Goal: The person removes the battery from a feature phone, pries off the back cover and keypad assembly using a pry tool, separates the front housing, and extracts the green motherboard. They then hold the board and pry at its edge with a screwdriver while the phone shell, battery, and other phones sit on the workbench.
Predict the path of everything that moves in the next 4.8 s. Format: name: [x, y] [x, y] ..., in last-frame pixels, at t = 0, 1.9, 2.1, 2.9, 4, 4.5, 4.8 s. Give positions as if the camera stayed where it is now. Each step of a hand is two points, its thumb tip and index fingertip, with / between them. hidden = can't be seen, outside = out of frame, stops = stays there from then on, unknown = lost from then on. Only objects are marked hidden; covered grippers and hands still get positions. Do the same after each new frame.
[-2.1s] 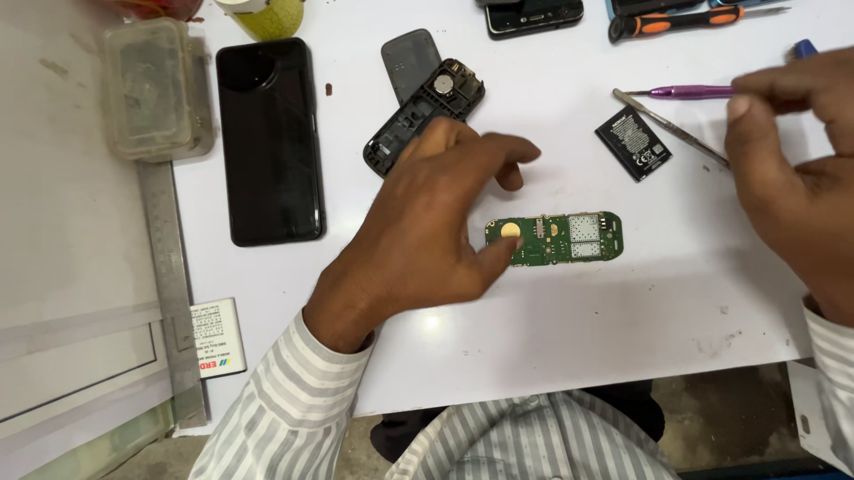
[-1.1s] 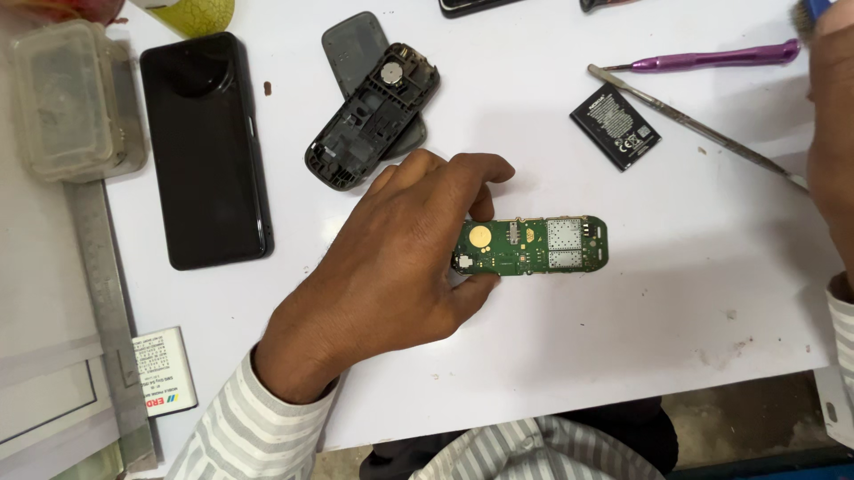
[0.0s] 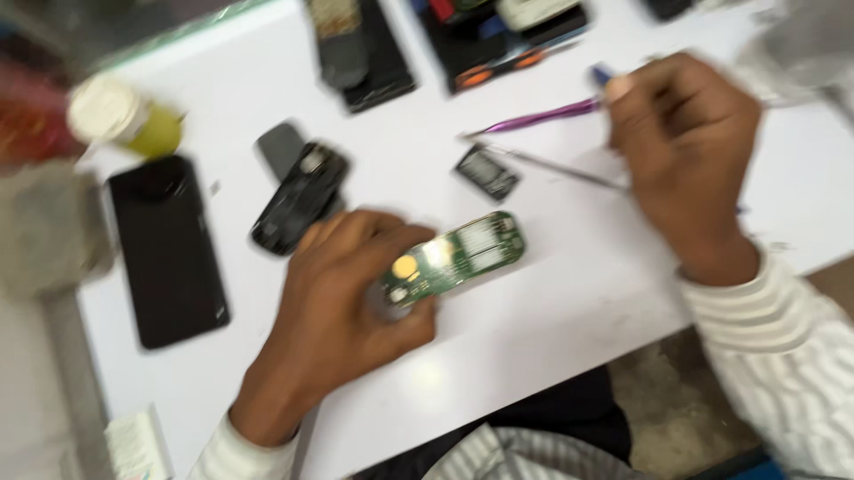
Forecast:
green phone motherboard: [454, 259] [497, 228] [487, 249] [458, 311] [458, 285] [451, 288] [451, 289]
blue and yellow soldering iron: hidden outside outside [772, 282] [714, 245] [711, 277] [713, 291]
left hand: [428, 305]/[433, 239] [455, 245]/[469, 219] [444, 258]/[460, 230] [433, 362]/[427, 283] [430, 321]/[417, 241] [431, 326]/[410, 236] [428, 318]/[421, 244]
right hand: [620, 82]/[624, 109] outside outside [850, 306]/[782, 298] [755, 315]/[729, 302] [738, 307]/[716, 322] [725, 304]/[712, 329]

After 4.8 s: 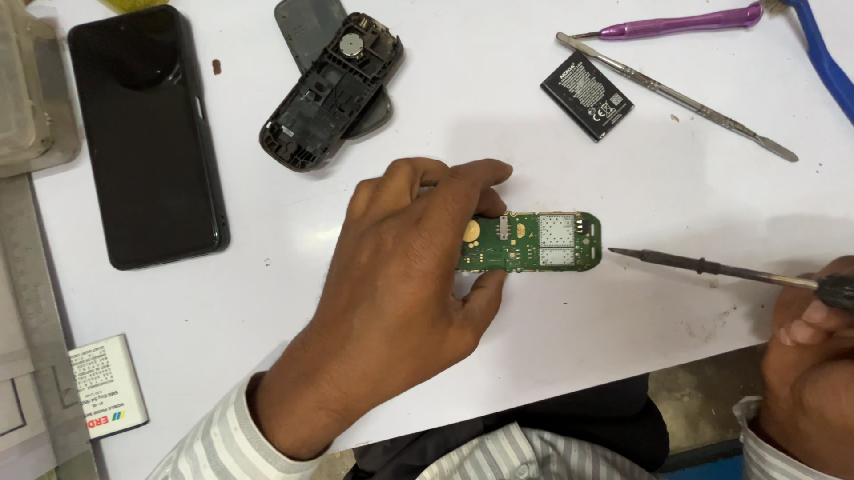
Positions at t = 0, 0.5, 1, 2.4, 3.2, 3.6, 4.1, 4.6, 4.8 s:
green phone motherboard: [523, 241] [521, 242] [521, 241] [522, 218] [490, 170] [567, 231] [546, 248] [528, 224] [527, 220]
blue and yellow soldering iron: [821, 287] [805, 309] [806, 294] [793, 277] [781, 269] [781, 245] [784, 261] [783, 286] [780, 305]
left hand: [492, 274]/[507, 173] [514, 277]/[509, 172] [511, 275]/[510, 177] [520, 283]/[501, 181] [461, 194]/[452, 147] [524, 253]/[540, 229] [510, 282]/[528, 218] [505, 266]/[498, 186] [507, 264]/[501, 176]
right hand: [835, 304]/[806, 330] [810, 302]/[793, 330] [803, 317]/[789, 328] [789, 313]/[781, 313] [776, 311]/[767, 314] [776, 308]/[768, 311] [776, 311]/[768, 315] [766, 323]/[760, 329] [756, 322]/[751, 330]

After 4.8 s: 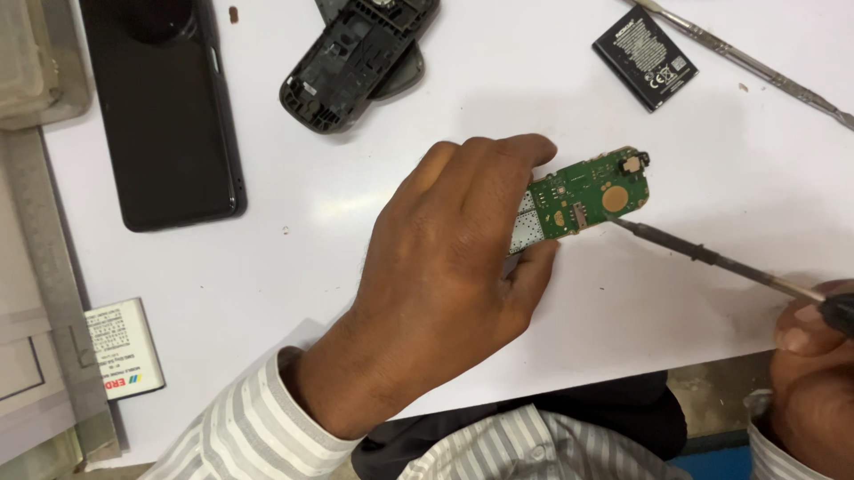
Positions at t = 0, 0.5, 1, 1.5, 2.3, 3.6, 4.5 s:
blue and yellow soldering iron: [830, 305] [786, 326] [782, 322] [783, 318] [786, 318] [788, 318] [808, 315]
left hand: [544, 248]/[550, 149] [552, 251]/[563, 156] [527, 249]/[559, 159] stops
right hand: [800, 322]/[793, 330] [774, 324]/[781, 330] [787, 331]/[785, 328] [776, 325]/[779, 325] [773, 332]/[776, 330] [772, 322]/[770, 333] [788, 330]/[788, 339]

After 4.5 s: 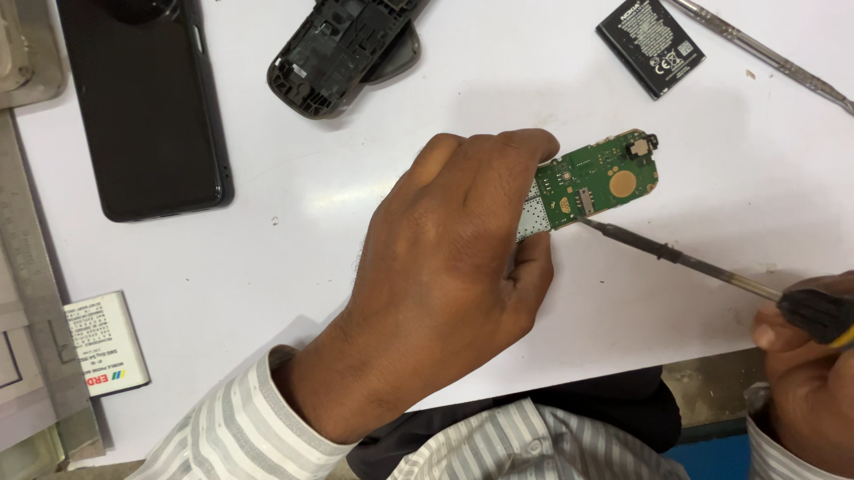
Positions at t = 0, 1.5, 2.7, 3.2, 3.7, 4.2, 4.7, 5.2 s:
green phone motherboard: [583, 183] [564, 166] stops
blue and yellow soldering iron: [805, 308] [833, 302] outside outside [784, 276] [782, 270] stops
left hand: [525, 236]/[552, 146] [514, 222]/[525, 121] [513, 219]/[519, 115] [515, 219]/[519, 117] stops
right hand: [784, 323]/[784, 331] [803, 317]/[788, 330] outside outside [816, 289]/[799, 275] [818, 299]/[810, 281] [820, 303]/[807, 283] [824, 308]/[810, 278]

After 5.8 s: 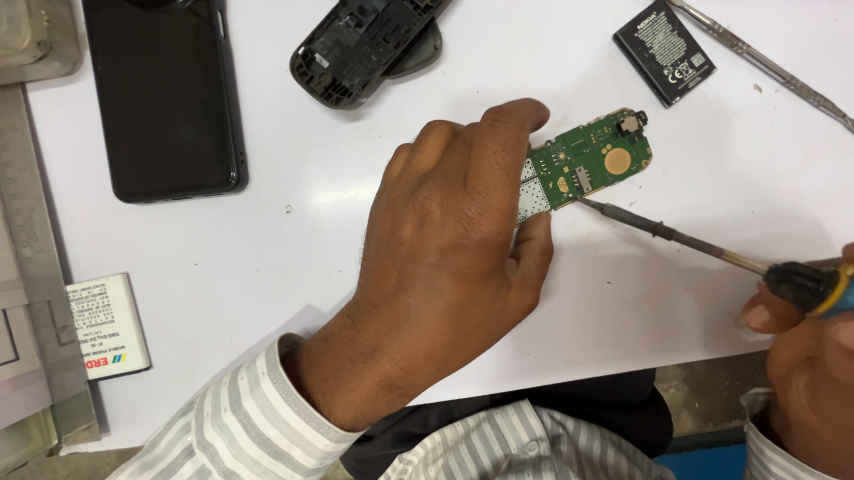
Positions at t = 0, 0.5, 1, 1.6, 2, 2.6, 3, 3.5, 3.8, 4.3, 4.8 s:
blue and yellow soldering iron: [791, 281] [780, 290] [821, 280] [765, 273] [774, 271] [777, 299] [762, 291] [757, 288] [760, 288] [771, 293] [767, 294]
left hand: [532, 220]/[540, 117] [533, 220]/[541, 115] [528, 214]/[527, 98] [518, 215]/[571, 106] [519, 215]/[566, 103] [529, 219]/[534, 92] [527, 221]/[534, 94] stops
right hand: [828, 310]/[813, 275] [836, 317]/[813, 284] [825, 311]/[806, 301] [781, 316]/[802, 289] [753, 284]/[786, 261] [791, 324]/[789, 306] [792, 317]/[767, 304] [782, 311]/[741, 309] [783, 312]/[762, 296] [783, 320]/[768, 307] [784, 317]/[767, 305]

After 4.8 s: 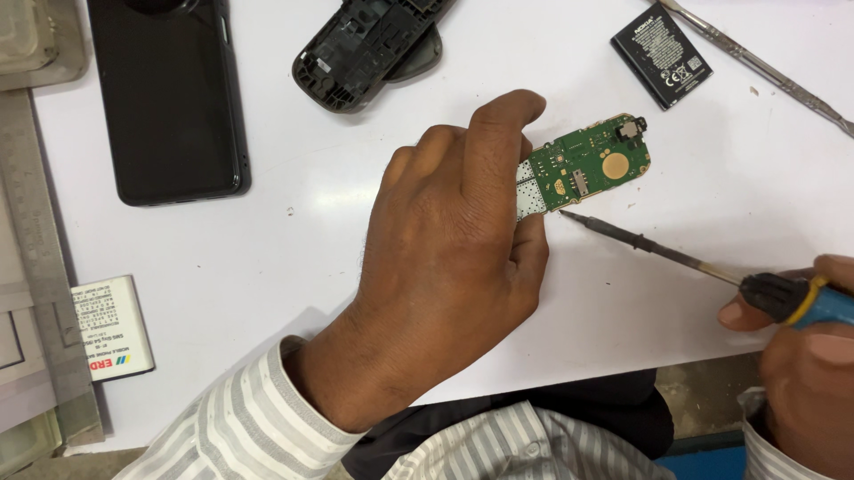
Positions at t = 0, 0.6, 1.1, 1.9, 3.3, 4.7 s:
green phone motherboard: [575, 168] [583, 181] [584, 181] [526, 102] [509, 83] [527, 100]
blue and yellow soldering iron: [767, 293] [829, 264] [781, 268] outside outside outside
left hand: [521, 226]/[536, 102] [517, 231]/[557, 109] [518, 220]/[564, 105] [482, 164]/[483, 38] [485, 135]/[466, 15] [502, 147]/[490, 19]
right hand: [785, 317]/[768, 305] [783, 304]/[794, 298] [770, 299]/[776, 285] outside outside outside

